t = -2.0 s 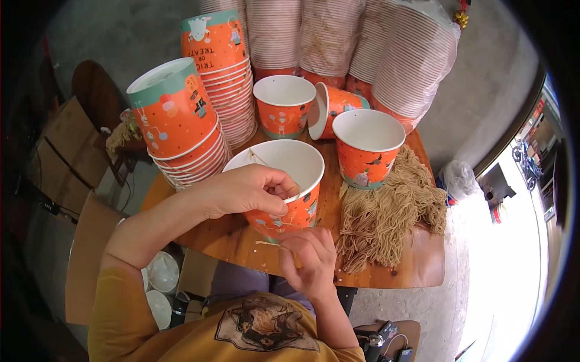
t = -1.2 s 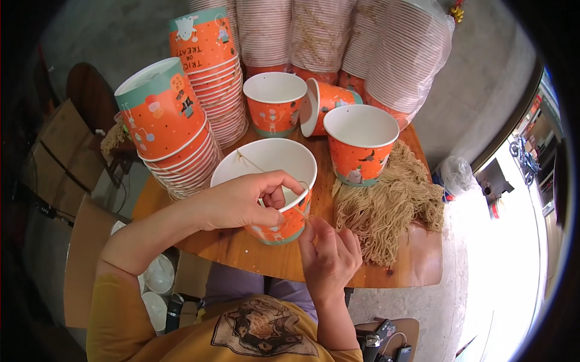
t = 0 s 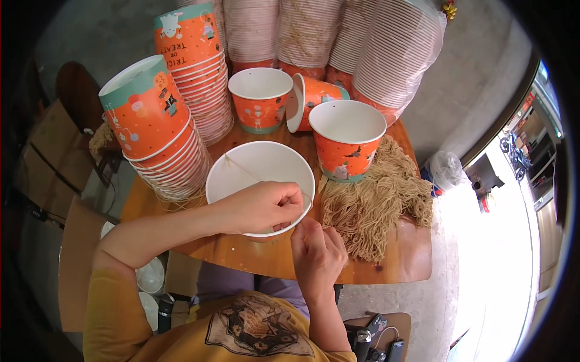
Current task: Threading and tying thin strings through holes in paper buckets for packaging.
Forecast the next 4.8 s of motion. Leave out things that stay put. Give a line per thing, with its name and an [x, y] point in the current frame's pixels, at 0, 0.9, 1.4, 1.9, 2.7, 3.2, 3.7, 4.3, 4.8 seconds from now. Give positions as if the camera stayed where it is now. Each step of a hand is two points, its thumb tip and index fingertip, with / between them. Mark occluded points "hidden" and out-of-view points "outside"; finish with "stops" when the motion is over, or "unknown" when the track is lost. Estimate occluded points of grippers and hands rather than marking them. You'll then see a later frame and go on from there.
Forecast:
orange Halloween paper bucket: [260, 186] [277, 200] stops
thin tan string: [306, 199] [301, 198] [309, 204] [308, 198] [314, 203] [327, 207] [327, 212] [328, 222] [322, 224]
left hand: [300, 213]/[293, 215] [297, 216]/[305, 201] [303, 203]/[307, 207] [306, 210]/[312, 207] [322, 225]/[321, 228] [322, 221]/[320, 226] [324, 219]/[321, 224] [325, 217]/[327, 223] [316, 227]/[326, 220]
right hand: [303, 226]/[306, 223] [303, 209]/[303, 208] [329, 224]/[333, 218] [313, 207]/[315, 199] [320, 200]/[317, 196] [328, 228]/[336, 220] [330, 227]/[335, 224] [316, 235]/[325, 233] [322, 239]/[325, 226]

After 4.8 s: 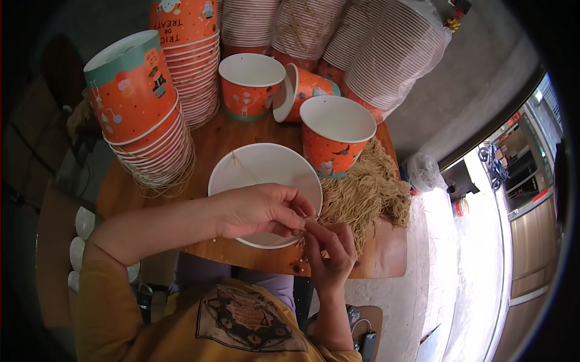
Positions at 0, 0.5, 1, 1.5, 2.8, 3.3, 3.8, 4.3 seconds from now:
left hand: [303, 222]/[311, 216] [302, 228]/[311, 207] [297, 229]/[300, 218] [295, 229]/[299, 219] [306, 232]/[314, 207] [307, 233]/[315, 210] [298, 230]/[302, 214] [299, 229]/[297, 222]
right hand: [305, 234]/[310, 221] [311, 226]/[315, 221] [307, 227]/[314, 223] [303, 235]/[310, 229] [313, 232]/[323, 227] [313, 232]/[318, 225] [314, 230]/[320, 228] [304, 235]/[315, 222]

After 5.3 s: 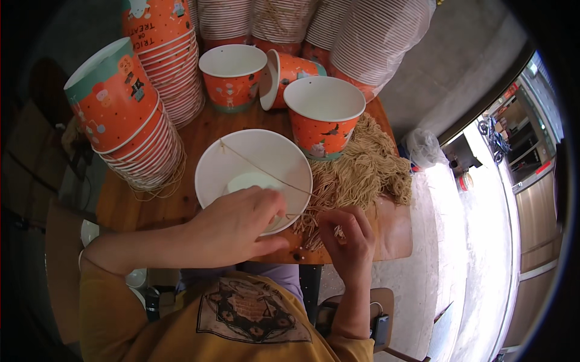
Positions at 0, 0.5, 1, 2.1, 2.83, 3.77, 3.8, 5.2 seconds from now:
orange Halloween paper bucket: [254, 182] [270, 181] [268, 169] [59, 100] [111, 89] stops
orange Halloween paper bucket: [324, 118] [324, 118] [324, 118] [324, 118] [324, 118] [324, 118] [324, 118] [236, 160]
thin tan string: [286, 184] [272, 190] [274, 168] hidden hidden hidden hidden hidden
thin tan string: hidden hidden hidden hidden hidden [304, 207] [304, 207] [259, 223]
left hand: [276, 232]/[273, 218] [232, 217]/[239, 208] [255, 208]/[251, 206] unknown
right hand: [323, 222]/[326, 212] [280, 196]/[281, 191] [291, 172]/[293, 172] [119, 78]/[125, 98] [249, 182]/[244, 178] [329, 229]/[331, 218] [327, 227]/[328, 214] [262, 225]/[261, 228]

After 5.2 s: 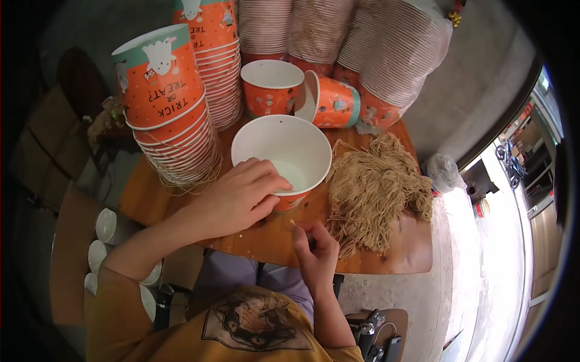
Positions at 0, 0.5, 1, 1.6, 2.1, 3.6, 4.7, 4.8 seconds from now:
orange Halloween paper bucket: [281, 161] [283, 161] [283, 161] [281, 168] [287, 170] [303, 178] stops
thin tan string: [294, 225] [298, 234] [284, 236] [299, 213] [299, 209] [321, 196] [343, 210] [343, 211]
left hand: [273, 203]/[285, 188] [277, 240]/[286, 229] [276, 240]/[273, 233] [281, 204]/[292, 192] [289, 212]/[305, 196] [318, 206]/[325, 196] [337, 211]/[335, 221] [336, 211]/[334, 222]
right hand: [297, 228]/[295, 231] [296, 239]/[295, 240] [288, 241]/[287, 239] [299, 216]/[303, 218] [302, 211]/[309, 214] [324, 199]/[323, 197] [354, 207]/[356, 206] [356, 216]/[358, 212]

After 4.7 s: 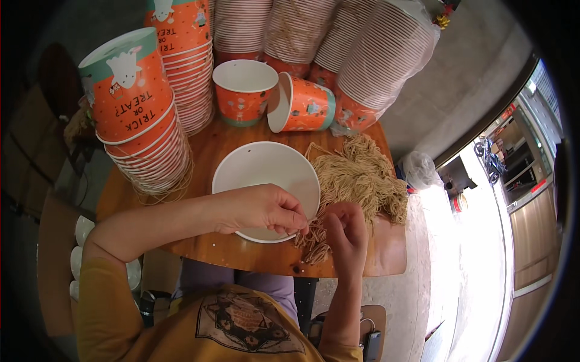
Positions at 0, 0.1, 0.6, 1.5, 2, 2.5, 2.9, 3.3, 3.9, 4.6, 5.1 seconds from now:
thin tan string: [313, 222] [313, 223] [311, 226] [301, 224] [302, 228] [302, 229] [301, 235] [302, 236] stops
left hand: [307, 224]/[305, 233] [306, 224]/[304, 234] [304, 230]/[301, 235] [296, 228]/[305, 223] [292, 232]/[306, 219] [295, 236]/[294, 230] [290, 233]/[291, 226] [293, 234]/[295, 223] [299, 240]/[313, 216] stops
right hand: [325, 218]/[326, 216] [326, 226]/[328, 223] [319, 225]/[320, 223] [298, 242]/[300, 227] [302, 233]/[308, 229] [300, 233]/[308, 236] [297, 239]/[306, 238] [299, 239]/[307, 240] [306, 241]/[311, 240] [309, 245]/[319, 240] [300, 244]/[311, 241]

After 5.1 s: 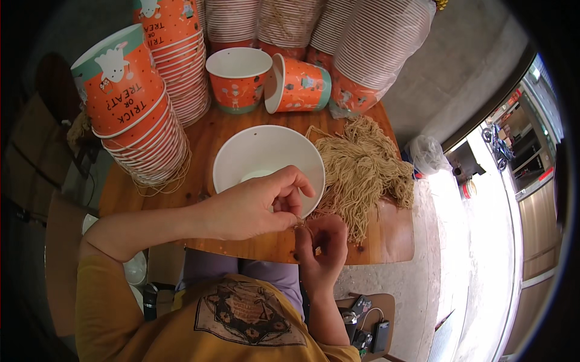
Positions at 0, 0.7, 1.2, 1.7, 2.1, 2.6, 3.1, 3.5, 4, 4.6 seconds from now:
orange Halloween paper bucket: [268, 175] [268, 175] [268, 175] [268, 175] [268, 175] [268, 175] [279, 174] [280, 179] [274, 173] [268, 171]
thin tan string: [301, 223] [300, 222] [296, 220] [295, 221] [290, 220] [292, 222] [272, 211] [259, 184] [262, 182] [262, 177]
left hand: [294, 222]/[308, 198] [292, 225]/[312, 201] [288, 212]/[289, 206] [285, 211]/[285, 207] [283, 212]/[284, 207] [280, 209]/[281, 202] [242, 218]/[249, 210] [251, 196]/[246, 191] [241, 217]/[243, 206] [237, 212]/[234, 201]
right hand: [296, 228]/[308, 225] [300, 225]/[307, 223] [300, 227]/[305, 226] [301, 231]/[308, 226] [291, 226]/[302, 219] [292, 238]/[302, 236] [301, 205]/[305, 202] [270, 178]/[277, 180] [278, 170]/[285, 172] [287, 150]/[285, 153]

